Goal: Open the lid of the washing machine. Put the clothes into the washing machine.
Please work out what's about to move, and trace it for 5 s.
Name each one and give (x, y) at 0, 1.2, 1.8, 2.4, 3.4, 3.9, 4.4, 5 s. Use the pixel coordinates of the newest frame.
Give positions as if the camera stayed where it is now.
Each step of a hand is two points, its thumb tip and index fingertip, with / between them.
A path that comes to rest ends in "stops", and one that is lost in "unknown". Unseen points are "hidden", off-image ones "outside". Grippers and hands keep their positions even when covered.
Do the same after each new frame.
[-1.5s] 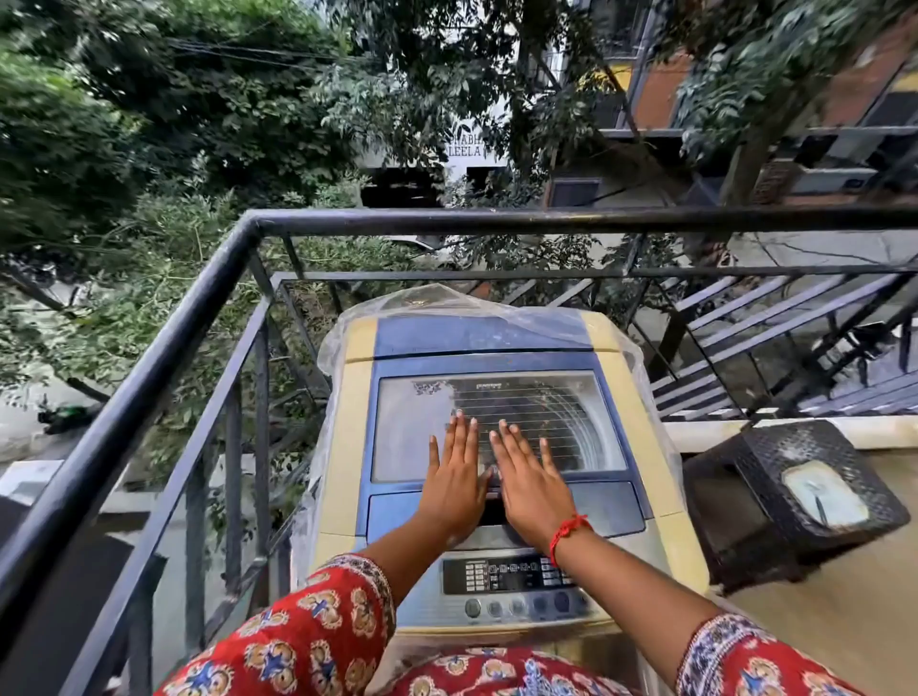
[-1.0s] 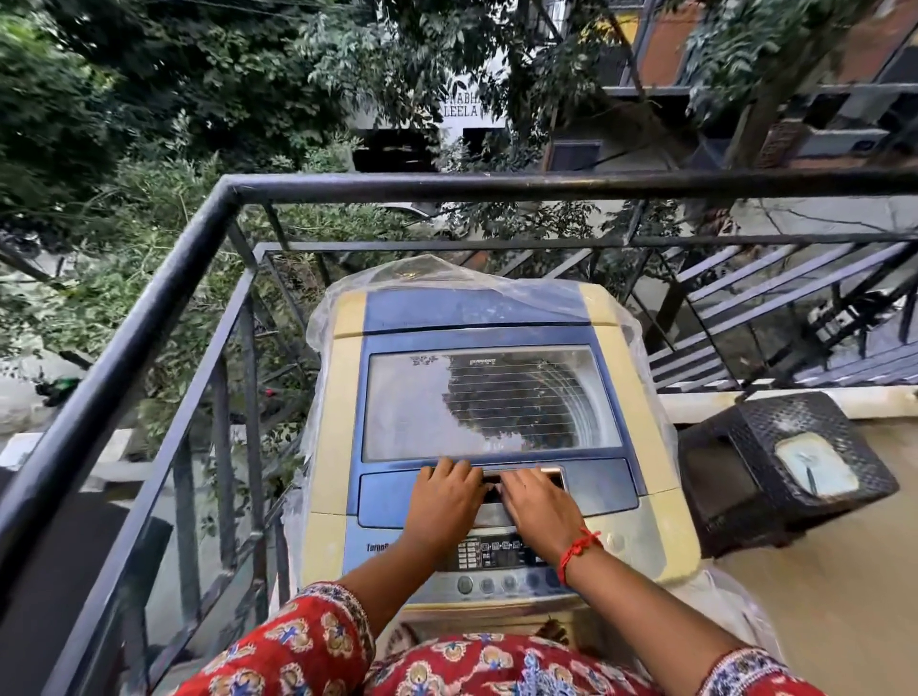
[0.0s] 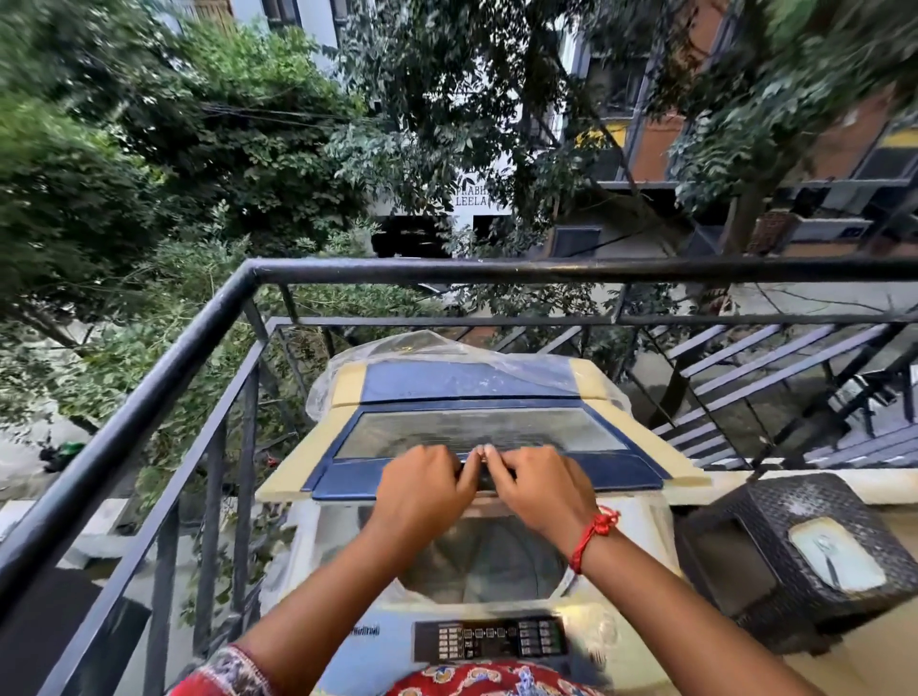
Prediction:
washing machine lid: (480, 435) (474, 333) (476, 309) (477, 320) (462, 328) stops
left hand: (482, 446)/(440, 491) (475, 238)/(439, 275) (473, 211)/(441, 242) (478, 222)/(444, 250) (610, 260)/(621, 216) (912, 556)/outside outside outside
right hand: (486, 445)/(501, 478) (475, 236)/(497, 276) (470, 206)/(491, 241) (479, 205)/(488, 237) (618, 261)/(638, 225) outside outside outside

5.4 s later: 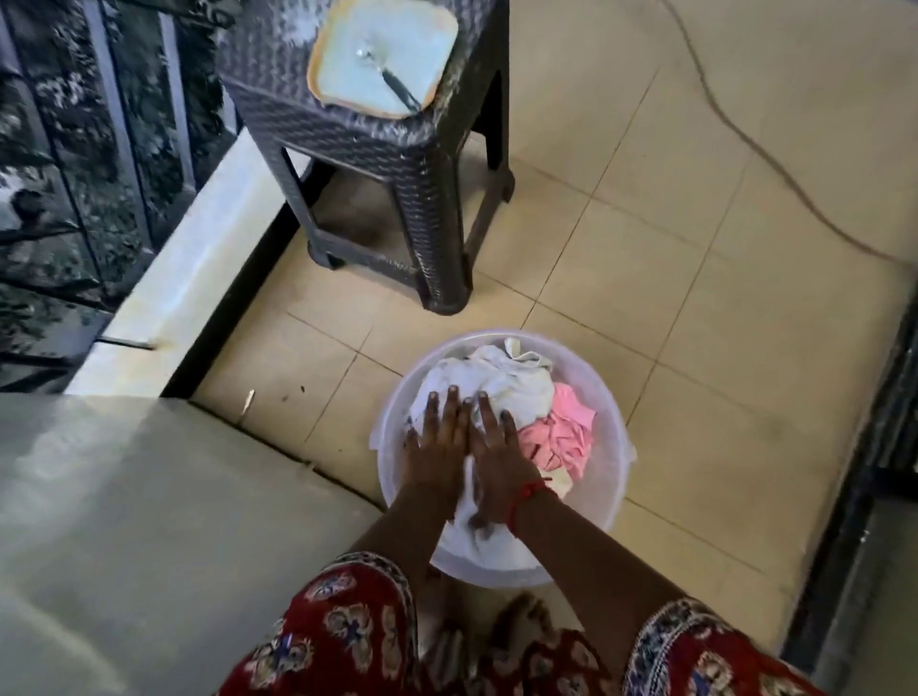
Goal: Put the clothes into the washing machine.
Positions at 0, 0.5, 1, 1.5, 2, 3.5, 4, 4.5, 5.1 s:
white cloth: (480, 409) (478, 409) (527, 454) hidden hidden hidden hidden hidden hidden
left hand: (466, 463)/(460, 396) (464, 451)/(467, 429) (482, 580)/(515, 524) unknown
right hand: (464, 530)/(470, 431) (474, 447)/(468, 439) (575, 599)/(518, 538) unknown

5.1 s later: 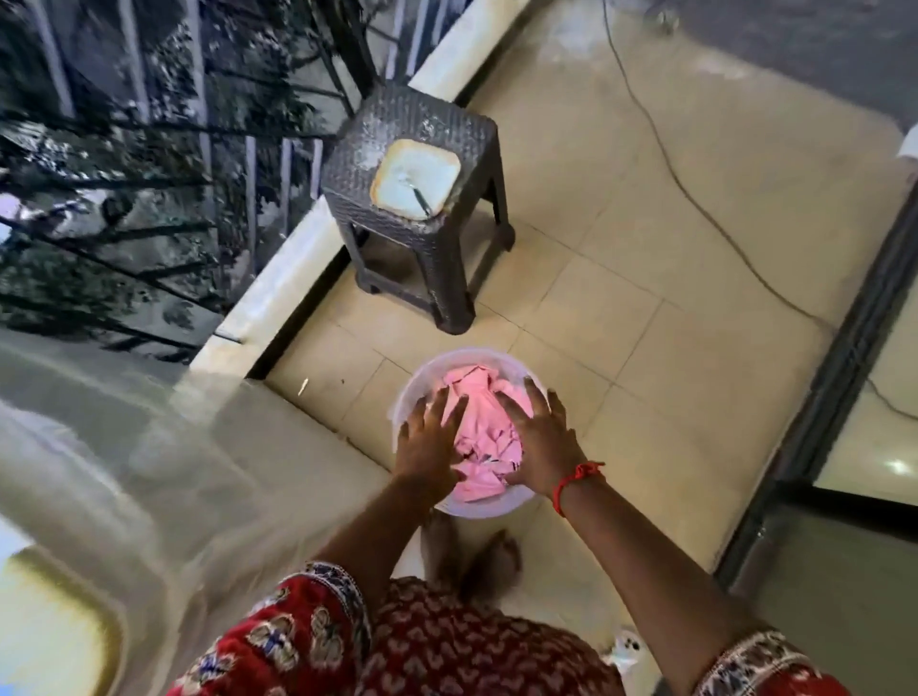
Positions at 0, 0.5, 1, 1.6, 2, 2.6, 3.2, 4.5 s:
pink cloth: (480, 431) (480, 431) (479, 433) (475, 406) (455, 355) hidden hidden outside
left hand: (476, 464)/(462, 393) (482, 441)/(465, 380) (480, 416)/(477, 403) (485, 410)/(481, 393) (451, 343)/(451, 326) unknown
right hand: (500, 473)/(500, 386) (473, 438)/(488, 382) (479, 427)/(484, 403) (484, 425)/(481, 396) (484, 353)/(460, 293) unknown

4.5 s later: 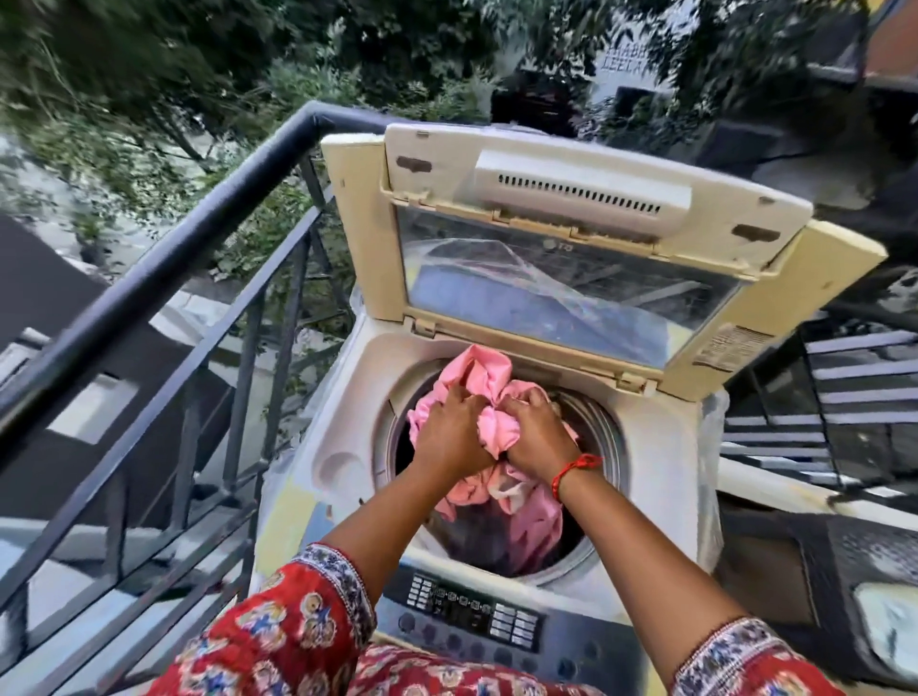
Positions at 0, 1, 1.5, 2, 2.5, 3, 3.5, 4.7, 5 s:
pink cloth: (495, 445) (508, 500) stops
left hand: (498, 450)/(484, 409) (525, 453)/(525, 398) (748, 626)/(784, 553) outside outside outside outside outside/(631, 689) outside
right hand: (498, 430)/(495, 412) (523, 460)/(537, 424) (726, 618)/(772, 576) outside outside outside outside outside outside

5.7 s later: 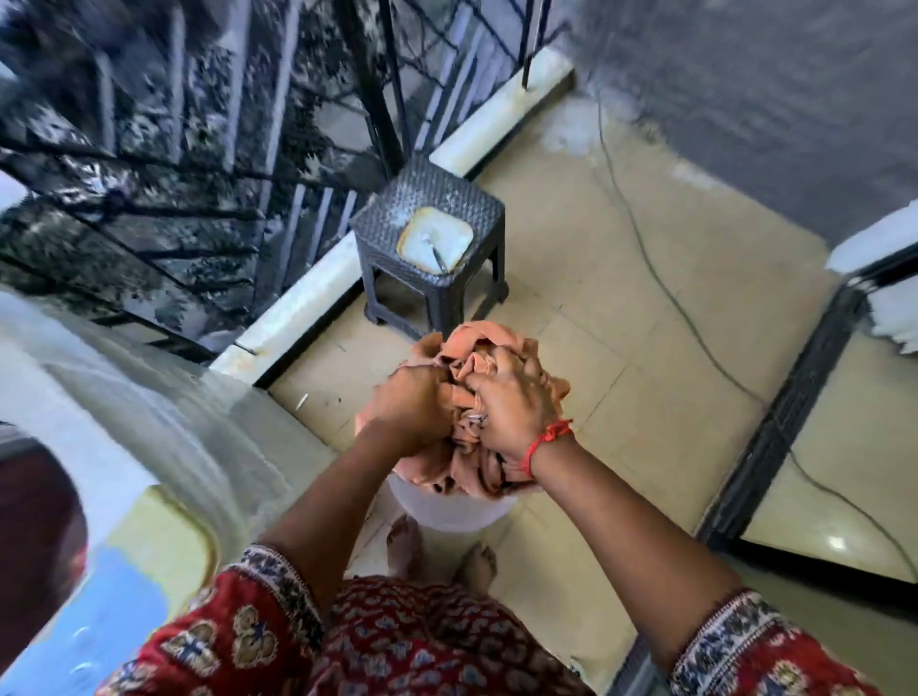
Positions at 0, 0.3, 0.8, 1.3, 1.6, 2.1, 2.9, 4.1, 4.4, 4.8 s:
orange-brown cloth: (466, 409) (448, 381) outside outside outside outside outside outside stops
left hand: (455, 406)/(454, 387) (415, 376)/(393, 358) outside outside outside outside outside outside outside outside
right hand: (473, 416)/(464, 386) (448, 387)/(432, 337) outside outside outside outside outside outside outside outside

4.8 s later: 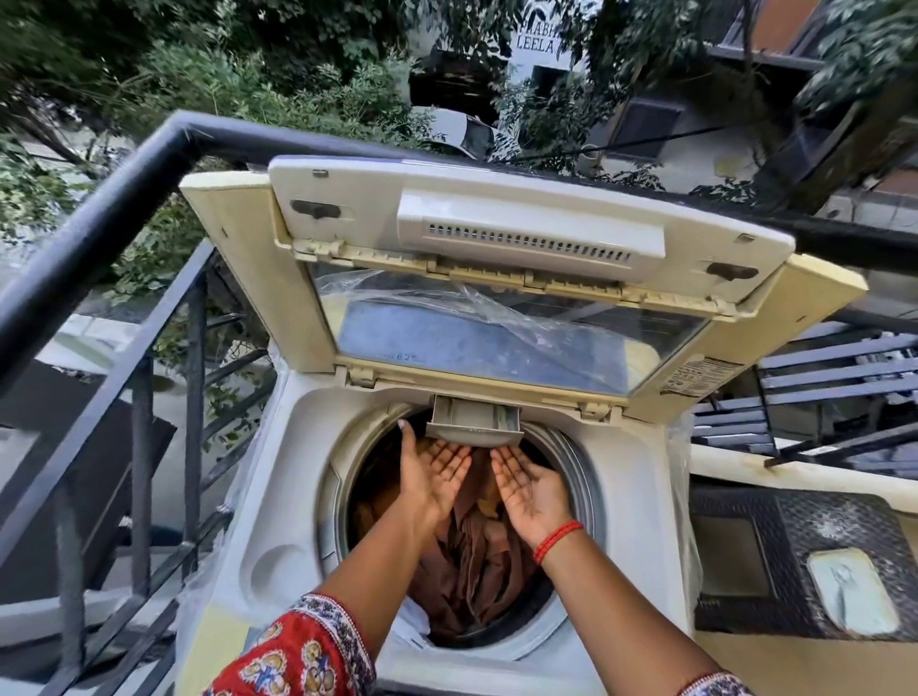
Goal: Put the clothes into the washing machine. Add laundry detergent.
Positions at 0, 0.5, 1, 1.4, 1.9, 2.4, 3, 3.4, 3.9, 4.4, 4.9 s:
square detergent dish: (852, 591) (852, 591) (852, 591) (852, 591) (852, 591) (852, 591) (853, 591) (861, 577) (790, 506) (529, 503) (422, 497)
metal spoon: (842, 598) (842, 598) (842, 598) (842, 598) (842, 598) (842, 598) (839, 596) (847, 589) (777, 524) (526, 508) (439, 534)
left hand: (411, 421)/(452, 435) (449, 430)/(452, 441) (460, 440)/(462, 454) (688, 517)/(675, 529) outside/(895, 626) (850, 576)/(824, 571) (810, 563)/(810, 560) (843, 549)/(823, 542) (755, 485)/(729, 506) (470, 501)/(480, 531) (359, 498)/(382, 525)
right hand: (520, 462)/(507, 450) (511, 442)/(503, 446) (529, 472)/(518, 468) (727, 576)/(732, 569) outside (888, 654)/(896, 656) (843, 626)/(849, 629) (863, 628)/(865, 627) (815, 579)/(822, 576) (537, 555)/(549, 538) (495, 561)/(464, 541)

